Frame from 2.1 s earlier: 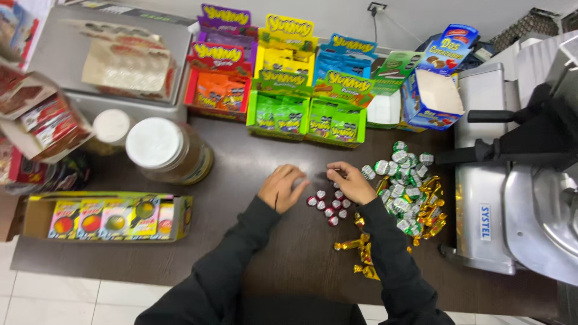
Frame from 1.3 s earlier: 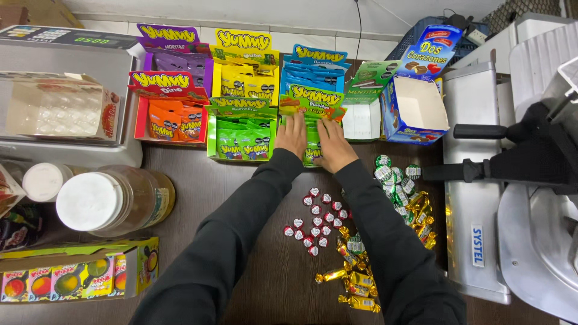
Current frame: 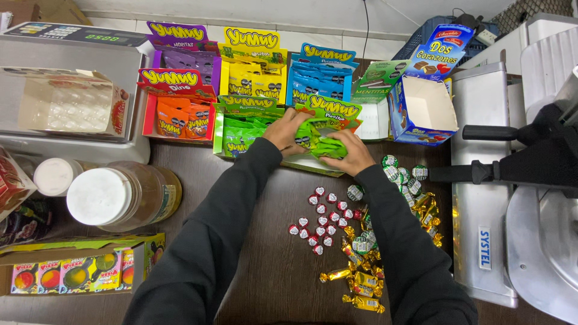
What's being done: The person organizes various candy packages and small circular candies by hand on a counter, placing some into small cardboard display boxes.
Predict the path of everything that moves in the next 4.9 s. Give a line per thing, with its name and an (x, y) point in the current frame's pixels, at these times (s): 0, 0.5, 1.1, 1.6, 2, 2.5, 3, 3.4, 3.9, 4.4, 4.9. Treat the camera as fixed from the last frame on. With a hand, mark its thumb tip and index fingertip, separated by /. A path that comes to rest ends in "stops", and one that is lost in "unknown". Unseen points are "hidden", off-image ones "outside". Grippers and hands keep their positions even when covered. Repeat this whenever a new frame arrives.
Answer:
red Yummy Dino display box: (180, 111) (180, 111) (180, 111) (180, 111) (180, 111) (180, 111) (180, 111) (180, 111) (180, 111) (180, 111) (193, 102)
bunch of lime-green candy packets: (321, 141) (324, 136) (271, 194) (279, 198) stops
bunch of green candy packets: (242, 137) (242, 137) (242, 137) (261, 137) (264, 131) (266, 135) (266, 127) (270, 131) (270, 185) (262, 190) (262, 190)
left hand: (308, 150)/(313, 116) (309, 156)/(290, 119) (268, 199)/(249, 185) (253, 137)/(251, 122) (252, 118)/(252, 111) (247, 130)/(254, 124) (254, 133)/(241, 118) (238, 129)/(221, 115) (250, 187)/(229, 174) (214, 140)/(208, 131) (216, 142)/(217, 135)
right hand: (323, 158)/(328, 135) (336, 151)/(355, 127) (275, 214)/(284, 187) (269, 154)/(266, 138) (276, 141)/(269, 110) (265, 156)/(270, 127) (264, 141)/(275, 117) (281, 141)/(298, 127) (271, 194)/(276, 168) (229, 140)/(228, 131) (185, 128)/(199, 91)

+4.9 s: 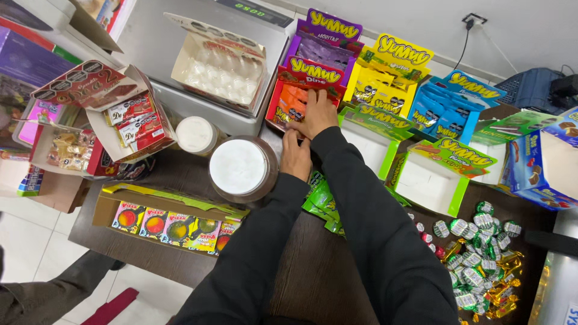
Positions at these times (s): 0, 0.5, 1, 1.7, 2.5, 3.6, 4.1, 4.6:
green Yummy Piecitos display box: (432, 179) (432, 179) (432, 179) (432, 179) (432, 179) (477, 205) (416, 148) (397, 133)
green Yummy display box: (370, 144) (370, 144) (370, 144) (370, 144) (370, 144) (370, 144) (370, 144) (381, 170)
red Yummy Dino display box: (303, 101) (307, 113) (309, 116) (304, 129) (344, 164) (459, 198) (459, 198) (403, 175)
bunch of orange candy packets: (294, 106) (294, 116) (294, 118) (320, 116) (363, 207) (369, 208) stops
left hand: (305, 143)/(307, 137) (305, 149)/(310, 147) (302, 150)/(309, 145) (309, 151)/(309, 146) (321, 182)/(321, 181) (352, 165)/(353, 154) (346, 148)/(348, 132) (340, 137)/(340, 124)
right hand: (286, 124)/(310, 92) (291, 137)/(305, 108) (288, 139)/(297, 115) (318, 115)/(322, 101) (353, 215)/(382, 182) (467, 245)/(468, 241) (410, 189)/(422, 177) (436, 169)/(409, 159)

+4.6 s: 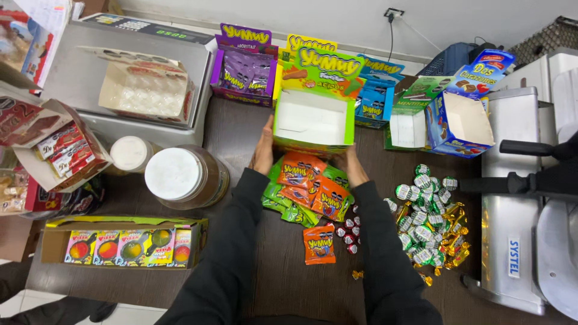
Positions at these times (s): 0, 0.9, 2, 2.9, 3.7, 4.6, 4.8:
green Yummy Piecitos display box: (315, 112) (250, 101) stops
green Yummy display box: (313, 148) (255, 139) stops
red Yummy Dino display box: (313, 142) (253, 136) stops
blue Yummy display box: (377, 94) (377, 94) (377, 94) (377, 94) (377, 94) (377, 94) (362, 93)
bunch of green candy packets: (284, 197) (284, 197) (318, 178) (315, 176) (312, 172) stops
bunch of orange candy packets: (312, 185) (312, 185) (343, 158) (343, 154) (353, 153) (356, 149) (356, 149)
bunch of blue candy packets: (374, 101) (374, 101) (374, 101) (374, 101) (374, 101) (374, 101) (360, 98)
group of red foil heart candies: (350, 231) (350, 231) (378, 223) (390, 206) (379, 225) stops
pile of gold-wrapped candies: (435, 246) (435, 246) (435, 246) (449, 258) (434, 253) stops
pile of green foil round mints: (422, 208) (422, 208) (430, 210) (435, 211) (446, 202) stops
left hand: (267, 125)/(271, 116) (266, 171)/(236, 160) (340, 202)/(318, 155) (376, 256)/(387, 225) (363, 174)/(333, 145) (349, 129)/(356, 108) (344, 119)/(350, 112)
right hand: (352, 135)/(339, 135) (319, 197)/(327, 161) (373, 211)/(389, 185) (378, 272)/(411, 247) (374, 287)/(411, 245) (380, 206)/(391, 181) (378, 205)/(385, 185)

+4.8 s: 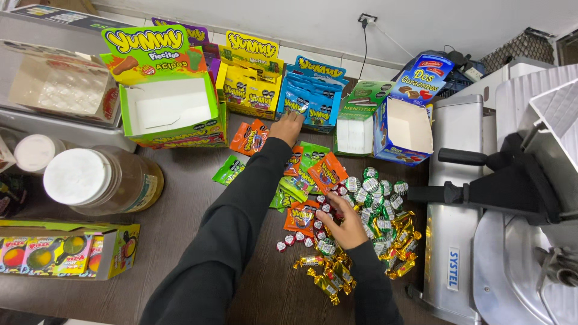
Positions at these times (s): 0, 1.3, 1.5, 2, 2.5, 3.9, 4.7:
blue Yummy display box: (311, 97) (312, 190) (322, 187) (312, 194) (310, 199) (376, 210) (256, 144)
bunch of blue candy packets: (309, 103) (314, 196) (323, 193) (318, 199) (314, 200) (316, 211) (289, 217)
left hand: (297, 124)/(302, 117) (306, 211)/(297, 179) (321, 210)/(309, 167) (325, 206)/(314, 185) (302, 195)/(310, 183) (321, 211)/(311, 187) (217, 216)/(214, 199)
right hand: (317, 214)/(327, 193) (331, 204)/(350, 179) (335, 209)/(359, 178) (333, 208)/(352, 177) (340, 205)/(351, 178) (413, 233)/(425, 211) (293, 161)/(288, 147)

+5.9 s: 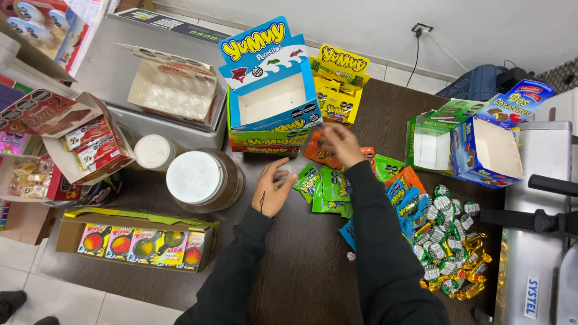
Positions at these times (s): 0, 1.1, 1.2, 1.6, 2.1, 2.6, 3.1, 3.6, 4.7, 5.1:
yellow Yummy display box: (340, 87) (340, 87) (340, 87) (343, 89) (386, 142) (396, 203) (387, 203) (380, 203) (409, 169) (369, 106)
bunch of yellow candy packets: (337, 99) (337, 99) (337, 99) (343, 100) (386, 145) (384, 179) (382, 218) (379, 261) (350, 238) (346, 231)
left hand: (296, 175)/(288, 160) (302, 184)/(292, 189) (309, 192)/(299, 196) (316, 214)/(308, 216) (334, 190)/(320, 175) (351, 194)/(363, 155) (334, 182)/(356, 175) (337, 185)/(340, 167) (337, 200)/(335, 182) (313, 229)/(315, 220)
right hand: (336, 134)/(329, 131) (365, 101)/(370, 99) (361, 107)/(372, 108) (356, 113)/(358, 114) (418, 160)/(415, 153) (428, 189)/(426, 174) (403, 215)/(415, 188) (393, 213)/(407, 191) (435, 175)/(437, 164) (383, 111)/(391, 117)

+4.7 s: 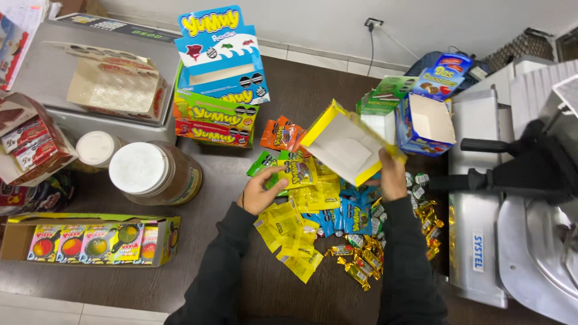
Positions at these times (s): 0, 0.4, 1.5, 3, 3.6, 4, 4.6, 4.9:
yellow Yummy display box: (348, 144) (314, 93) (295, 89) stops
blue Dos Corazones display box: (426, 121) (426, 121) (426, 121) (426, 121) (426, 121) (426, 121) (425, 123) (408, 146)
bunch of yellow candy packets: (300, 215) (300, 211) (294, 204) (290, 191) stops
left hand: (288, 182)/(287, 166) (271, 215)/(273, 206) (266, 238)/(264, 215) (267, 216)/(255, 221) (265, 206)/(259, 213) (264, 207)/(255, 218) (262, 204)/(250, 218) (261, 201)/(252, 213)
right hand: (374, 149)/(378, 140) (328, 97)/(339, 103) (291, 270)/(279, 244) (275, 243)/(276, 232) (326, 170)/(324, 167) (321, 174)/(322, 165) (408, 148)/(414, 138) (382, 189)/(382, 185)

